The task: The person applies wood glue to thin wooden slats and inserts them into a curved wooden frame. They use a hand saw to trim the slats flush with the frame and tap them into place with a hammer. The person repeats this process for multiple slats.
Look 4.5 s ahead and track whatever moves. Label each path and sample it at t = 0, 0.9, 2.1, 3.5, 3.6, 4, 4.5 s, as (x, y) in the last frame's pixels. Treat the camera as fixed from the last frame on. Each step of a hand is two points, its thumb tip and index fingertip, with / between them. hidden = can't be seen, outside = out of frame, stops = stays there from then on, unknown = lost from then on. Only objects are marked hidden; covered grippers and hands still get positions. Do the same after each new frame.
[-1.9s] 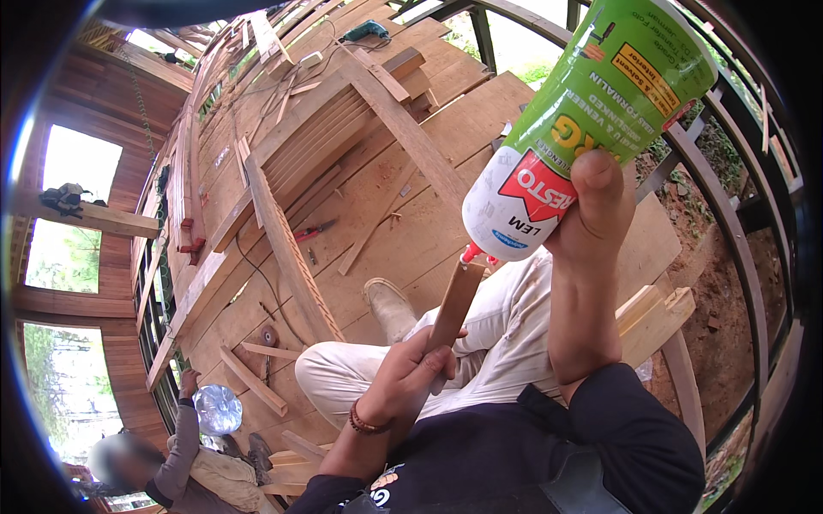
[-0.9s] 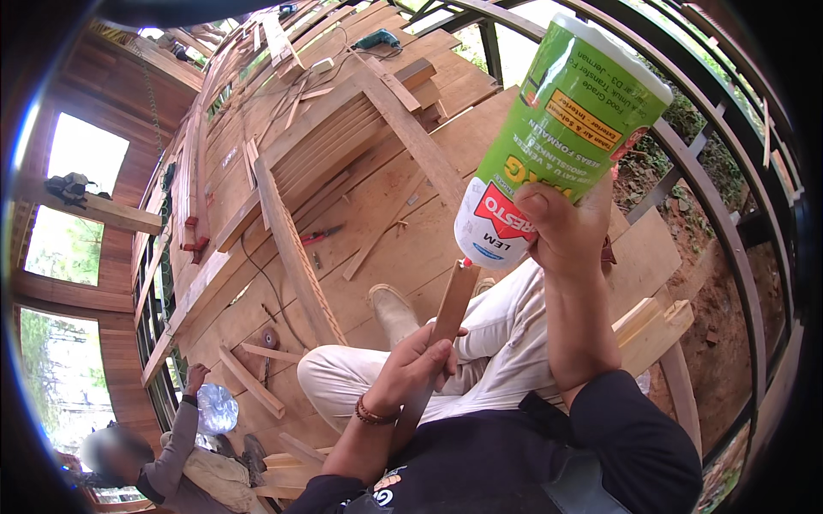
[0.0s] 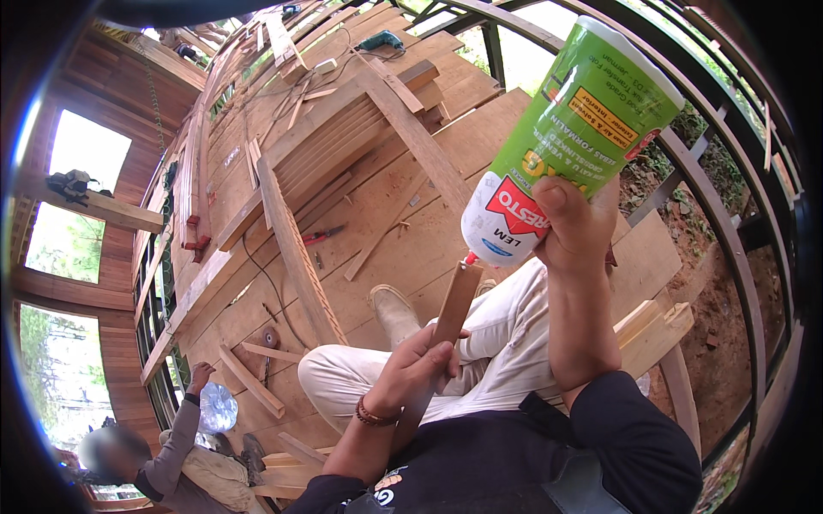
green and white glue bottle with red nozzle: (571, 144) (571, 141) (574, 145) (432, 212) (419, 162) (519, 130) (505, 119)
thin wooden slat: (438, 350) (426, 341) (430, 339) (345, 324) (344, 323) (351, 306) (351, 297)
left hand: (448, 343)/(465, 332) (424, 329)/(448, 321) (446, 337)/(429, 323) (288, 302)/(292, 304) (287, 304)/(291, 305) (298, 292)/(301, 290) (309, 284)/(309, 285)
right hand: (527, 189)/(527, 132) (539, 182)/(543, 123) (547, 183)/(550, 111) (443, 226)/(425, 213) (430, 180)/(405, 164) (501, 140)/(503, 133) (497, 144)/(496, 138)

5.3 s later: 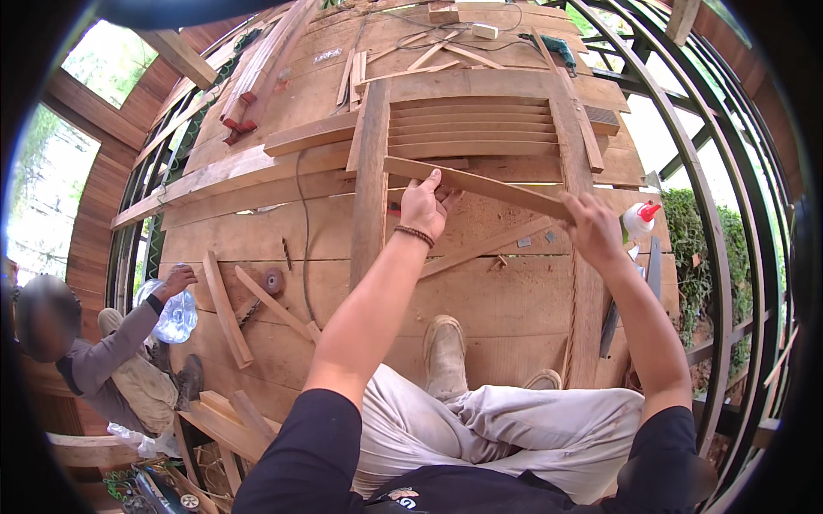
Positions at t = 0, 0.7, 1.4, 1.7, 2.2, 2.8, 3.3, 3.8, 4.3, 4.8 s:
thin wooden slat: (478, 185) (475, 171) (475, 170) (475, 170) (478, 167) (481, 164) (489, 164) (485, 164) (485, 162) (481, 154)
dark-handled hatchet hammer: (610, 326) (610, 326) (610, 326) (610, 326) (610, 326) (610, 326) (610, 326) (610, 326) (632, 300) (689, 247)
left hand: (433, 166)/(436, 167) (425, 160)/(428, 158) (423, 159)/(424, 157) (421, 159)/(422, 157) (421, 158)/(420, 157) (418, 158)/(418, 157) (421, 169)/(414, 165) (400, 174)/(405, 150) stops
right hand: (572, 223)/(564, 195) (556, 188)/(555, 165) (554, 187)/(552, 163) (554, 184)/(555, 159) (557, 182)/(565, 156) (566, 179)/(579, 160) (565, 183)/(577, 162) (607, 263)/(610, 253) (617, 326)/(621, 326) (656, 288)/(669, 270)

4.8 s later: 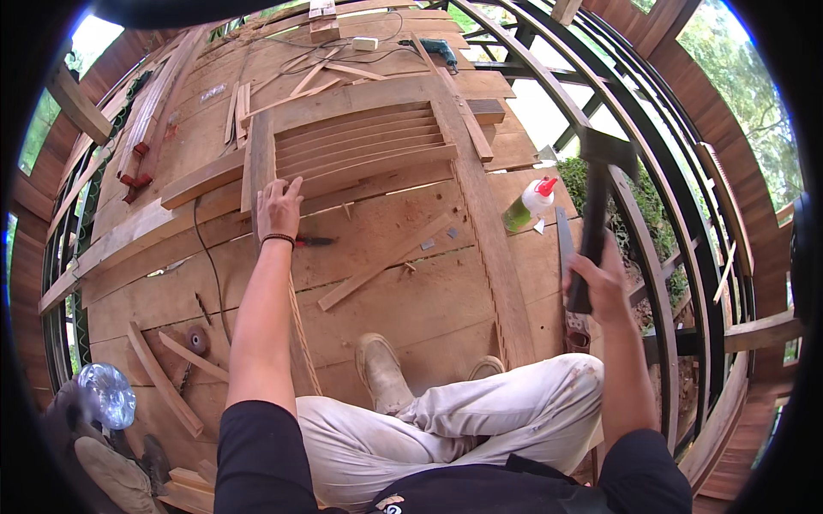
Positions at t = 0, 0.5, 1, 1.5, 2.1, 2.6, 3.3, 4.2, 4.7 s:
dark-handled hatchet hammer: (594, 212) (493, 197) (488, 199) (488, 201) (489, 198) (490, 198) (496, 195) (488, 206) (491, 201)
left hand: (299, 200)/(299, 179) (302, 199)/(302, 179) (299, 200)/(299, 180) (301, 200)/(301, 179) (299, 200)/(300, 179) (289, 199)/(273, 177) (287, 227)/(256, 224) stops
right hand: (571, 255)/(580, 235) (476, 220)/(486, 201) stops

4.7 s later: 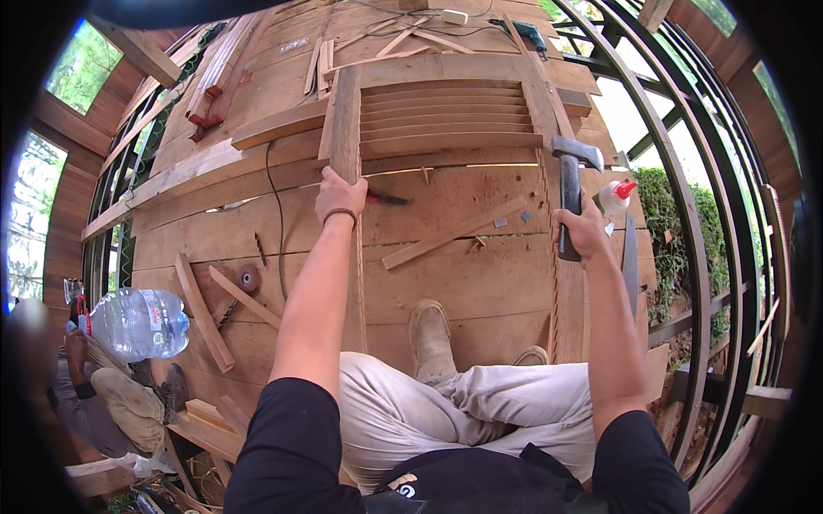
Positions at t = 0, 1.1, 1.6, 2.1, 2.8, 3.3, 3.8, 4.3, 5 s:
dark-handled hatchet hammer: (571, 191) (470, 278) (488, 289) stops
hand saw with brown handle: (630, 272) (630, 272) (630, 272) (630, 272) (629, 293) (634, 281) stops
left hand: (361, 180)/(330, 175) (363, 180)/(330, 175) (353, 179)/(318, 171) (346, 178)/(311, 169) (372, 202)/(347, 173) (522, 143)/(505, 126) (528, 152)/(510, 143) (524, 139)/(506, 130) (525, 135)/(505, 124)
right hand: (554, 214)/(565, 189) (484, 320)/(486, 288) (535, 223)/(535, 221) (603, 336)/(613, 327) (593, 356)/(607, 347) (615, 328)/(621, 321) (538, 180)/(545, 157) (537, 184)/(547, 155) (541, 192)/(549, 166)

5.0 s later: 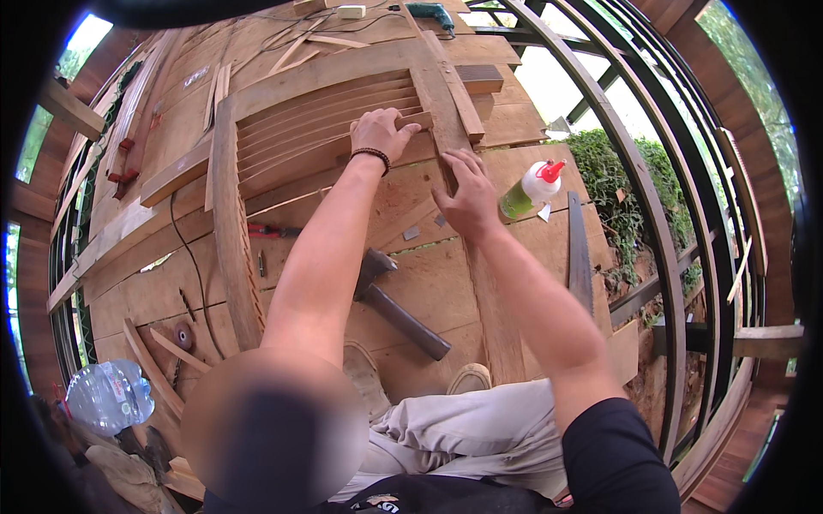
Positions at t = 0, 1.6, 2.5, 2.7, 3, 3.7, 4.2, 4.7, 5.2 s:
hand saw with brown handle: (580, 263) (466, 196) (476, 214) (475, 212) (470, 199) (475, 208) (469, 192) (475, 220) (477, 227)
right hand: (443, 192)/(448, 159) (493, 297)/(510, 253) (509, 310)/(519, 267) (509, 310)/(520, 266) (504, 300)/(516, 256) (508, 297)/(517, 256) (505, 289)/(514, 248) (509, 310)/(518, 269) (514, 322)/(525, 278)

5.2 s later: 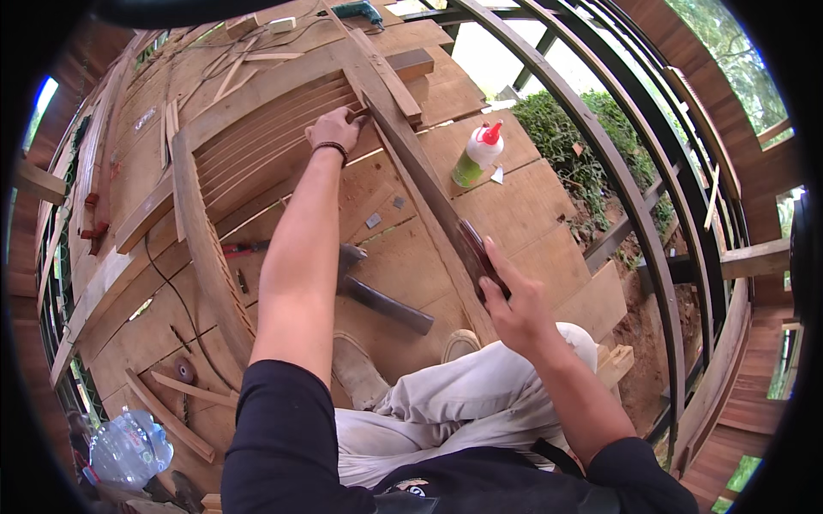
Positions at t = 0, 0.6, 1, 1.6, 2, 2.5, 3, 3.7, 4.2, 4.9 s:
hand saw with brown handle: (436, 200) (438, 203) (430, 187) (433, 194) (435, 195) (432, 208) (424, 177) (424, 175) (600, 197) (558, 243)
left hand: (368, 117)/(352, 117) (368, 117)/(353, 116) (369, 116)/(356, 117) (359, 129)/(351, 118) (361, 129)/(353, 117) (352, 130)/(349, 119) (360, 128)/(360, 120) (359, 127)/(356, 115) (362, 129)/(349, 115) (352, 121)/(337, 109)
right hand: (485, 279)/(487, 236) (484, 278)/(487, 236) (481, 279)/(484, 238) (480, 277)/(482, 233) (482, 279)/(484, 238) (478, 280)/(481, 239) (470, 258)/(475, 215) (467, 261)/(472, 217) (598, 280)/(614, 253) (554, 315)/(563, 291)

